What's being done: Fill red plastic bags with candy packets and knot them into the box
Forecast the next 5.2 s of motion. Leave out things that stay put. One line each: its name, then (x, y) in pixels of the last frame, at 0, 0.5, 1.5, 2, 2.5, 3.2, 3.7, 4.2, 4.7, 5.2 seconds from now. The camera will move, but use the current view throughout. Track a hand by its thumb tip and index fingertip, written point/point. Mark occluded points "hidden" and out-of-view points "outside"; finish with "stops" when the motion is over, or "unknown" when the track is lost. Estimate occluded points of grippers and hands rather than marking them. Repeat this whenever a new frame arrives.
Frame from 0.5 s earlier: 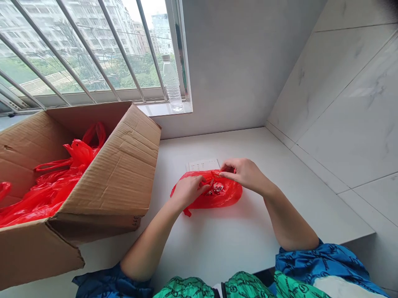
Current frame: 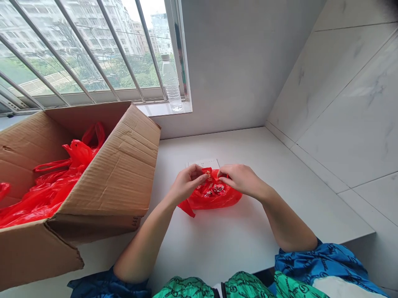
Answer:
red plastic bag with candy: (211, 192) (211, 192) (212, 190) (210, 187) (207, 181) (204, 180) (205, 177) (201, 186) (205, 187) (205, 187)
left hand: (208, 175)/(206, 177) (207, 169)/(204, 178) (201, 179)/(199, 172) (184, 223)/(182, 221) (152, 132)/(141, 122) (159, 141)/(154, 134) (164, 145)/(157, 135) (180, 166)/(190, 161) (192, 185)/(204, 173) (186, 181)/(192, 166)
right hand: (223, 177)/(222, 182) (216, 179)/(217, 183) (238, 161)/(240, 163) (238, 164)/(242, 170) (261, 126)/(255, 107) (239, 136)/(241, 118) (266, 128)/(266, 135) (216, 188)/(217, 191) unknown

